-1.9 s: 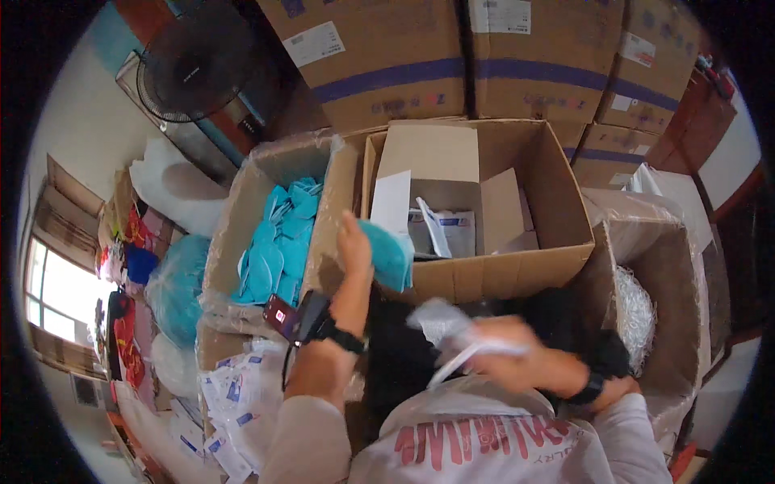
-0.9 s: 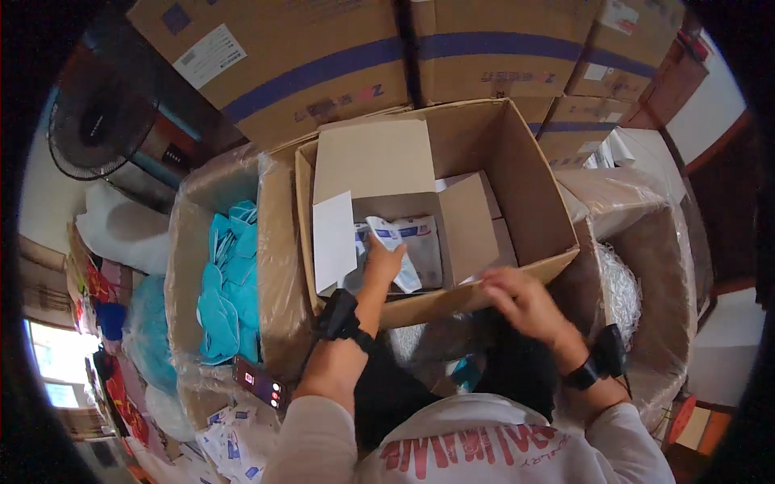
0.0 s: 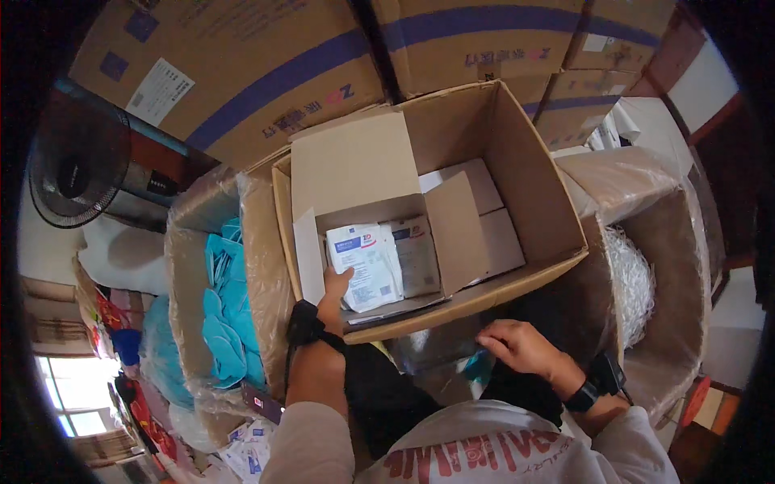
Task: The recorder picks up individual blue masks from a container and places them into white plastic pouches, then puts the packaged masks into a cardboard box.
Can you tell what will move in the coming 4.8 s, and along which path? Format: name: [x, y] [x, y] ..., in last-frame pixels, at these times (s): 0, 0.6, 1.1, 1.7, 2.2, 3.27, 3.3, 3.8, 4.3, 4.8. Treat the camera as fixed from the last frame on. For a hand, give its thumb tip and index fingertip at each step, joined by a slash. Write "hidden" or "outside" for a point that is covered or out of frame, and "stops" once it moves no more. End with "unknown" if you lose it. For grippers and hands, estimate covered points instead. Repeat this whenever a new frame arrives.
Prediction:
white printed mask pouches: [366, 265] [384, 260] [385, 268] [415, 344] [408, 428] [413, 441] [411, 440] [435, 432] [425, 430] [437, 462]
teal folded masks: hidden hidden hidden hidden hidden [403, 412] [402, 411] [406, 408] [411, 411] [494, 449]
left hand: [351, 268]/[346, 267] [367, 269]/[358, 243] [369, 271]/[362, 248] [377, 318]/[377, 296] [411, 399]/[410, 377] [401, 375]/[404, 370] [393, 369]/[396, 364] [373, 378]/[375, 368] [358, 384]/[361, 375] [383, 412]/[382, 403]
right hand: [486, 344]/[485, 339] [487, 311]/[482, 290] [431, 263]/[434, 241] [485, 299]/[473, 277] [469, 398]/[459, 373] [444, 456]/[462, 446] [446, 460]/[465, 450] [475, 440]/[490, 427] [455, 412]/[463, 401] [437, 427]/[446, 414]

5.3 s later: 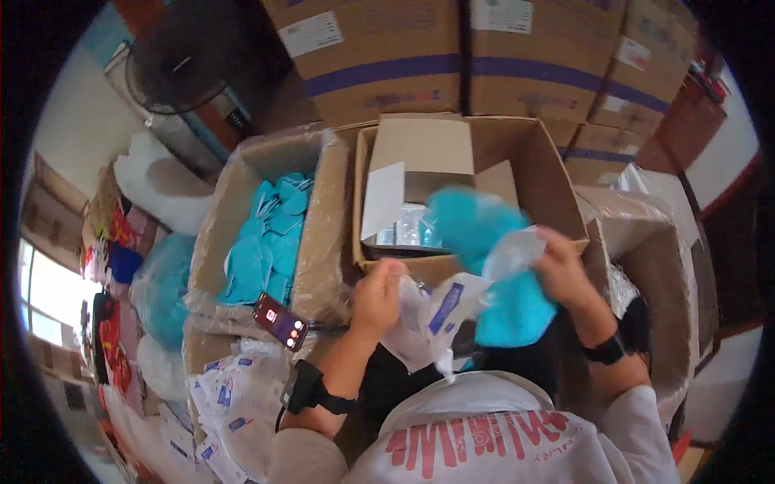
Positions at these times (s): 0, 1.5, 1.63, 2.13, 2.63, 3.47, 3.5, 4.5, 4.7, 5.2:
white printed mask pouches: [434, 317] [250, 383] stops
teal folded masks: [490, 260] [485, 287] [485, 299] [536, 272] [465, 289] [462, 309] [463, 306] [390, 345] [402, 414] [380, 413]
bunch of white elastic straps: hidden hidden hidden hidden hidden hidden hidden [461, 318] [469, 363] [418, 393]
left hand: [396, 266]/[400, 269] [391, 307]/[402, 291] [438, 275]/[448, 264] [455, 289]/[460, 278] [450, 308]/[451, 283] [438, 299]/[435, 283] [436, 294]/[433, 276] [415, 295]/[413, 297] [455, 393]/[458, 390] [433, 389]/[430, 394]
right hand: [526, 249]/[518, 248] [522, 285]/[515, 290] [524, 290]/[514, 291] [569, 263]/[555, 256] [508, 276]/[500, 268] [480, 297]/[484, 296] [480, 295]/[485, 294] [512, 304]/[508, 323] [479, 332]/[483, 348] [445, 395]/[442, 393]

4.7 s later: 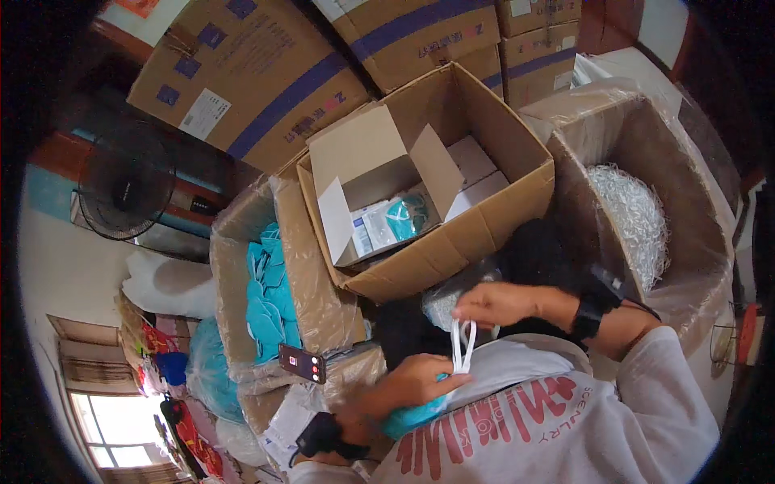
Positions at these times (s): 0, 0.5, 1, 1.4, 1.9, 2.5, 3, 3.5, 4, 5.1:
teal folded masks: [412, 414] [399, 416] [415, 404] [429, 392] [356, 336] [314, 332] [410, 374] [420, 398] hidden hidden
bunch of white elastic straps: [463, 345] [431, 386] [421, 383] [454, 342] [363, 330] [356, 331] [389, 280] [419, 347] [462, 372] [469, 370]
left hand: [460, 378]/[466, 373] [442, 379]/[445, 382] [468, 400]/[471, 406] [447, 361]/[453, 370] [311, 243]/[329, 251] [265, 265]/[283, 268] [422, 326]/[420, 302] [424, 368]/[435, 362] [461, 389]/[470, 402] [468, 386]/[489, 391]
right hand: [457, 313]/[473, 325] [449, 384]/[451, 380] [545, 378]/[551, 379] [599, 273]/[610, 289] [391, 282]/[388, 319] [426, 331]/[426, 352] [420, 326]/[418, 319] [441, 374]/[446, 373] [506, 392]/[511, 389] [563, 381]/[552, 390]

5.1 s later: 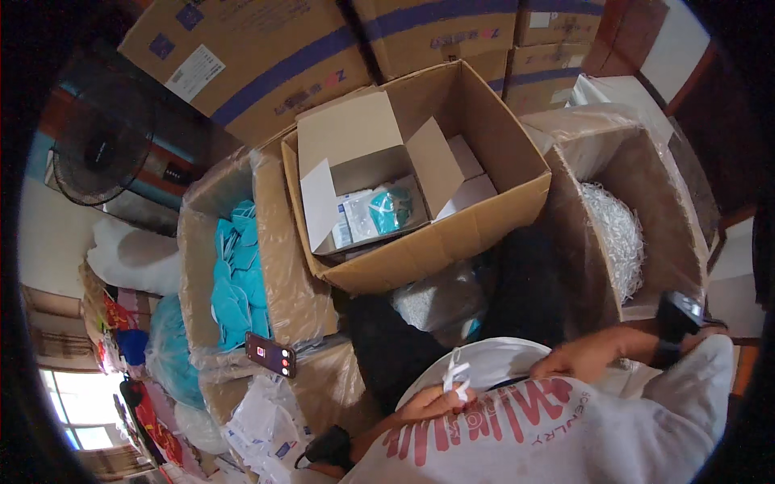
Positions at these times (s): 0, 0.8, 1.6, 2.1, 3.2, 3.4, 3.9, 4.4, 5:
teal folded masks: hidden hidden [402, 385] [412, 364] [385, 283] [351, 281] [360, 281] [379, 247] [233, 285]
bunch of white elastic straps: [457, 375] [480, 370] [413, 357] [427, 352] [395, 289] [390, 279] [427, 335] [343, 351] [630, 247]
left hand: [456, 392]/[475, 397] [475, 400]/[481, 385] [386, 328]/[393, 328] [376, 316]/[377, 304] [378, 254]/[378, 263] [310, 243]/[318, 252] [309, 240]/[331, 247] [333, 218]/[337, 222] [184, 273]/[181, 274]
right hand: [549, 390]/[537, 398] [550, 401]/[531, 400] [434, 296]/[428, 299] [442, 314]/[440, 281] [356, 386]/[368, 380] [342, 392]/[358, 380] [391, 299]/[388, 314] [334, 402]/[344, 396] [640, 227]/[647, 224]

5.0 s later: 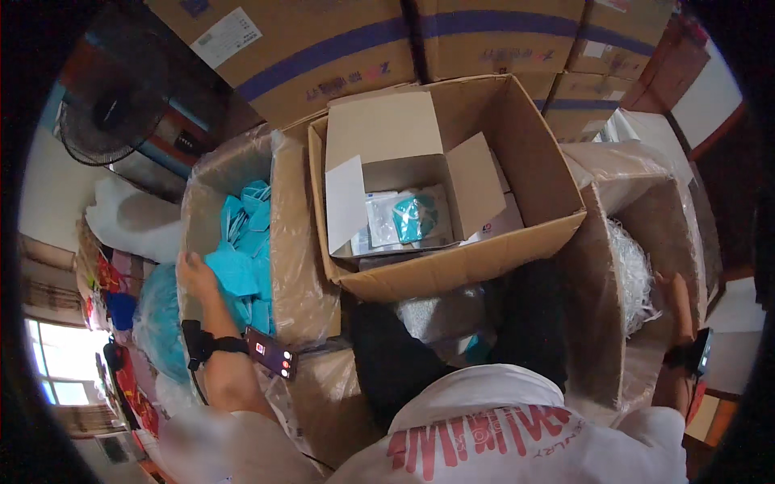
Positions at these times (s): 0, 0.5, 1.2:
clear-backed pouch with teal mask: [407, 219] [409, 218] [386, 225]
left hand: [188, 252]/[184, 252] [400, 219]/[379, 211] [360, 234]/[350, 236]
right hand: [655, 280]/[661, 278] [546, 251]/[544, 243] [546, 257]/[544, 255]

